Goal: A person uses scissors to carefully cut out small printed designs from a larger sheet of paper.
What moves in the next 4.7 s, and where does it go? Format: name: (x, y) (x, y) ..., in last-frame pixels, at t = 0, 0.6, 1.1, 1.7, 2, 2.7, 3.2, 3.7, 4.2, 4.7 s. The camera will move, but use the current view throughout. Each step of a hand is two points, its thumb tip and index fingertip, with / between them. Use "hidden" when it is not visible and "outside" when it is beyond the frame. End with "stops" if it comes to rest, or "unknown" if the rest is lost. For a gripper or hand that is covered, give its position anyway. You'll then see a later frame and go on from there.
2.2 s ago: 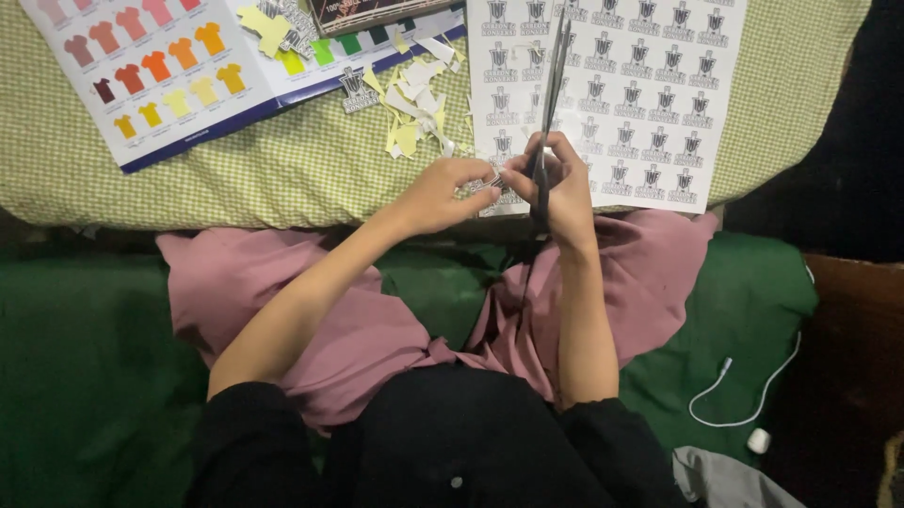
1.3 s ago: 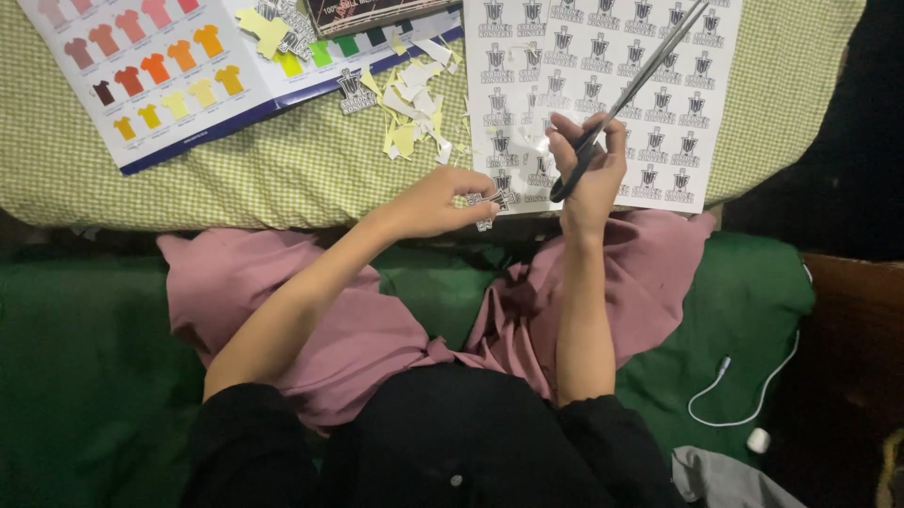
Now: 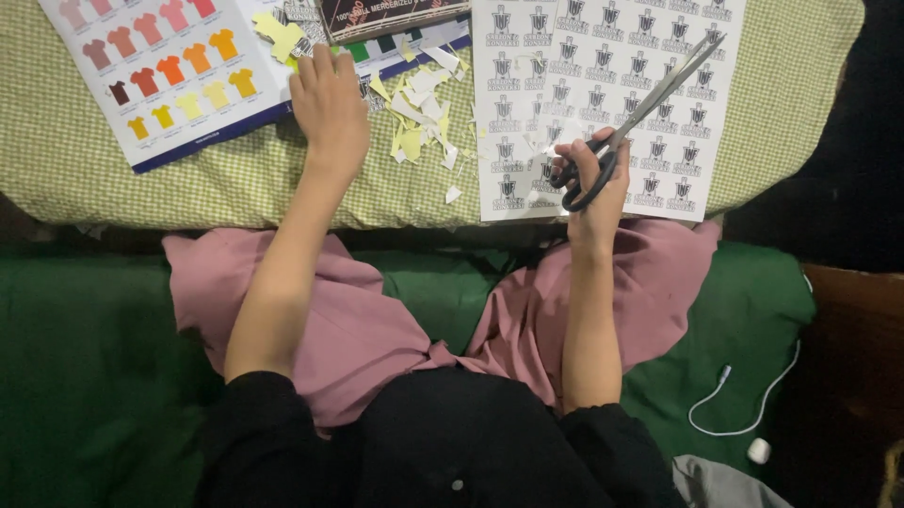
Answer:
black-handled scissors: (623, 130) (622, 138) (633, 145) (631, 76) stops
square paper piece with one logo: hidden hidden hidden hidden hidden hidden hidden hidden (492, 109) (453, 65)
pile of yellow and white paper scraps: (421, 109) (421, 109) (457, 104) (432, 98) (444, 109) (426, 57) (477, 134) (468, 119) (436, 118) (422, 101)
left hand: (339, 100)/(342, 65) (437, 150)/(383, 19) (467, 108)/(446, 48) (481, 170)/(462, 99) (466, 141)/(444, 81) (426, 92)/(427, 48) (471, 169)/(474, 138) (455, 136)/(460, 110) (443, 148)/(415, 93) (435, 130)/(411, 60)
right hand: (574, 140)/(594, 139) (571, 142)/(590, 141) (559, 152)/(582, 148) (521, 139)/(555, 108) (486, 106)/(498, 74) (462, 268)/(470, 270) (577, 235)/(568, 241) (426, 289)/(426, 290) (505, 112)/(527, 70) (445, 129)/(435, 93)

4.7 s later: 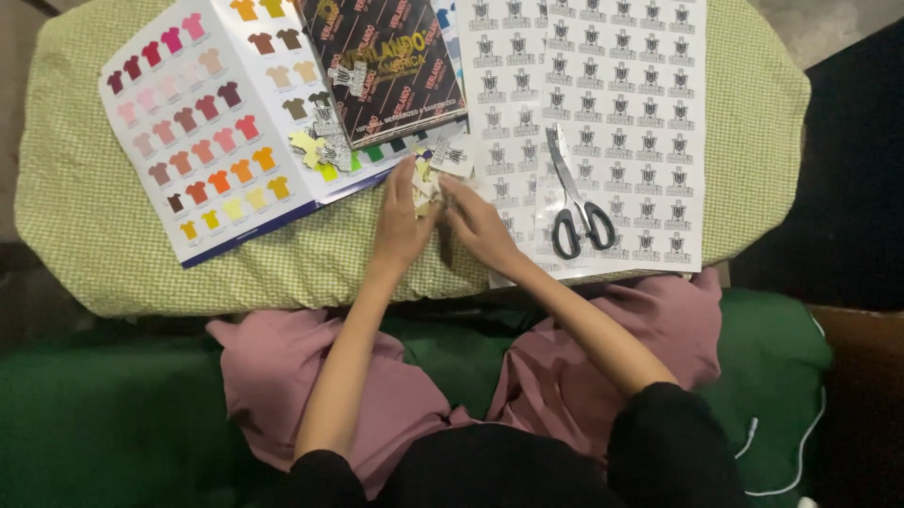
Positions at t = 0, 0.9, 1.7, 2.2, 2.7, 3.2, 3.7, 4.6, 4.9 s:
square paper piece with one logo: (452, 154) (519, 136) (529, 167) stops
pile of yellow and white paper scraps: (427, 186) (459, 187) (456, 185) (454, 184) (454, 184) (454, 184) (433, 201) (423, 205) (431, 202)
white sheet of printed logos: (623, 124) (623, 124) (623, 124) (623, 124) (623, 124) (656, 125) stops
white sheet of printed logos: (506, 130) (506, 130) (506, 130) (506, 130) (501, 140) (538, 138) (524, 172) stops
left hand: (440, 208)/(415, 153) (481, 220)/(455, 146) (464, 208)/(443, 168) (459, 205)/(439, 165) (456, 204)/(438, 167) (460, 207)/(437, 166) (422, 189)/(416, 149) (394, 172)/(400, 140) (433, 237)/(408, 167)
right hand: (448, 207)/(438, 177) (481, 159)/(500, 118) (484, 211)/(483, 159) (477, 232)/(490, 176) (489, 247)/(488, 192) (511, 219)/(504, 177) (440, 193)/(429, 169) (422, 180)/(409, 165) (424, 228)/(442, 168)

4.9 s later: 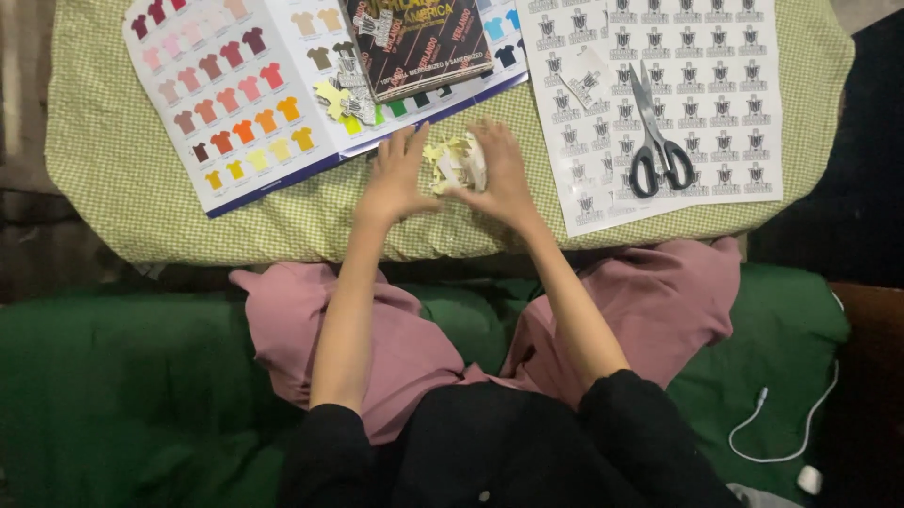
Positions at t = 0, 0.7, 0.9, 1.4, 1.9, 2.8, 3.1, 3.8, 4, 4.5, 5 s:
black-handled scissors: (653, 134) (653, 134) (653, 134) (653, 134) (653, 134) (653, 134) (653, 134) (653, 134) (614, 145) (613, 165) (614, 173)
square paper piece with one logo: (586, 79) (586, 79) (586, 79) (586, 79) (586, 79) (586, 79) (586, 79) (492, 169) (497, 168) (514, 203) (496, 194)
pile of yellow and white paper scraps: (452, 161) (437, 158) (400, 157) (414, 158) (413, 165) (373, 169) (375, 179) stops
white sheet of printed logos: (695, 78) (695, 78) (695, 78) (695, 78) (695, 78) (695, 78) (695, 78) (639, 79) (636, 92) stops
left hand: (452, 197)/(429, 125) (433, 166)/(436, 155) (401, 173)/(397, 161) (384, 162)/(385, 149) (395, 158)/(389, 124) (455, 190)/(458, 153) (474, 190)/(481, 158) (494, 188)/(489, 156) (489, 187)/(473, 151) (485, 175)/(480, 168) (461, 165)/(460, 164)
right hand: (445, 187)/(465, 125) (448, 162)/(441, 155) (404, 167)/(402, 148) (455, 152)/(477, 127) (436, 156)/(461, 129) (503, 170)/(494, 161) (550, 126)/(560, 100) (505, 185)/(498, 153) (573, 181)/(581, 142) (599, 203)/(613, 154) (584, 199)/(590, 155)

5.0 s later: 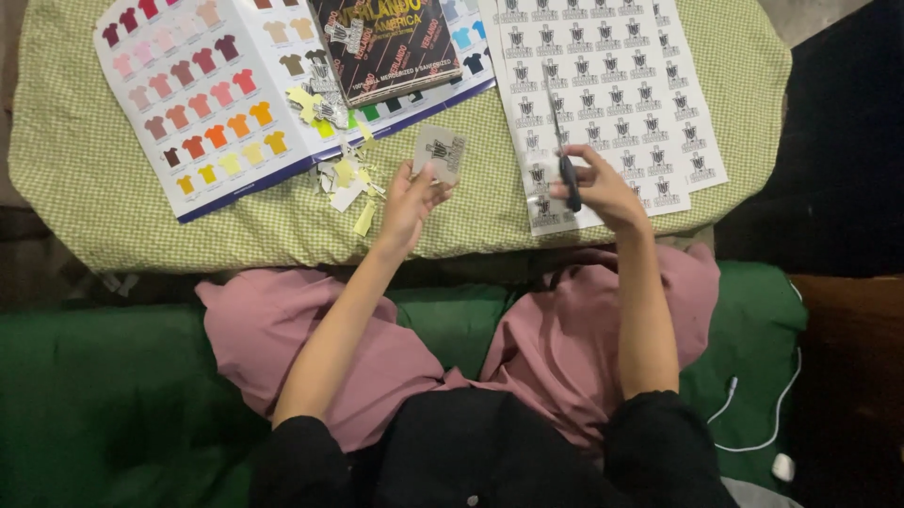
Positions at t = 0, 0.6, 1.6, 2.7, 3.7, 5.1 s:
black-handled scissors: (562, 152) (489, 174) (467, 179) (459, 163) (453, 178) (421, 163)
square paper piece with one logo: (439, 152) (476, 214) (412, 143) (431, 168) (420, 143) (443, 149)
left hand: (433, 165)/(432, 165) (481, 212)/(474, 206) (415, 156)/(425, 176) (452, 177)/(450, 198) (421, 162)/(416, 181) (436, 176)/(432, 180)
right hand: (552, 197)/(557, 157) (481, 219)/(488, 179) (457, 225)/(458, 205) (464, 218)/(464, 191) (454, 238)/(450, 218) (471, 243)/(446, 220)

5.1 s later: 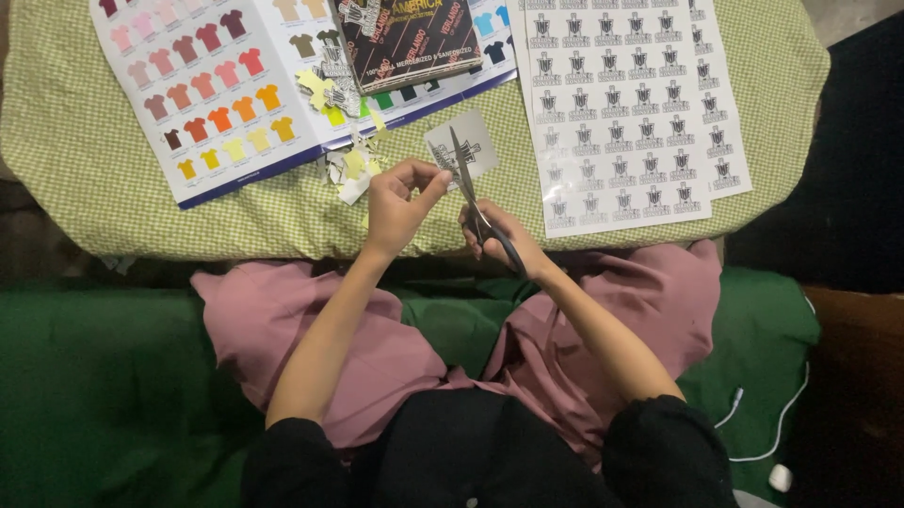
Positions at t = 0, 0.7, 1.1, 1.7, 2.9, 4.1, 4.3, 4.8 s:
square paper piece with one logo: (462, 148) (461, 150) (461, 151) (463, 154) (463, 161) (449, 162) stops
left hand: (451, 174)/(446, 178) (452, 178)/(446, 181) (450, 177)/(445, 182) (454, 179)/(445, 184) (449, 184)/(405, 145) (448, 173)/(445, 200) (450, 175)/(449, 203) (451, 178)/(451, 208)

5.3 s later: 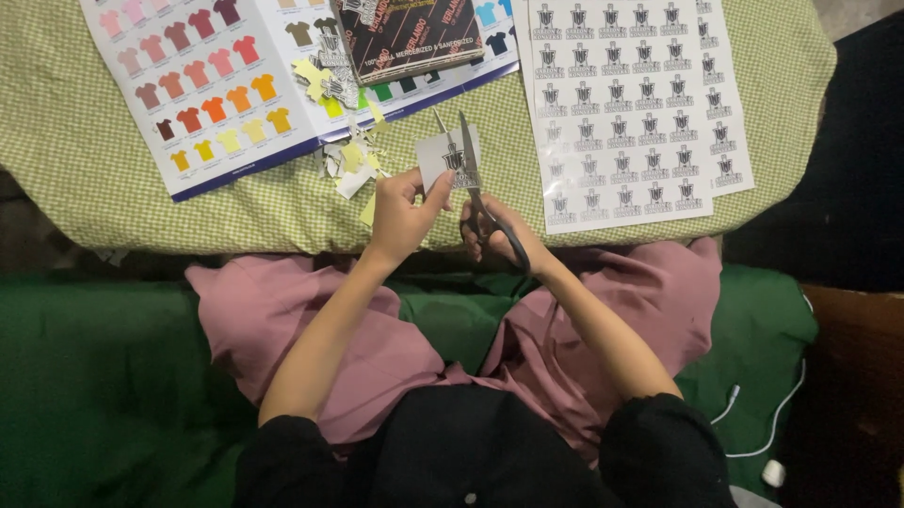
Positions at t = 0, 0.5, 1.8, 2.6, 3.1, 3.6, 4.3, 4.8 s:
square paper piece with one logo: (449, 159) (452, 163) (456, 167) (451, 162) (465, 166) (472, 171) (461, 175) (457, 176)
left hand: (451, 173)/(449, 205) (453, 177)/(446, 209) (456, 180)/(449, 213) (455, 167)/(444, 187) (474, 172)/(461, 188) (477, 173)/(465, 193) (468, 183)/(465, 177) (459, 185)/(463, 174)
right hand: (496, 237)/(459, 217) (498, 238)/(461, 216) (496, 238)/(460, 215) (490, 233)/(457, 210) (506, 230)/(464, 207) (502, 234)/(456, 177) (511, 238)/(460, 212) (502, 241)/(463, 217)

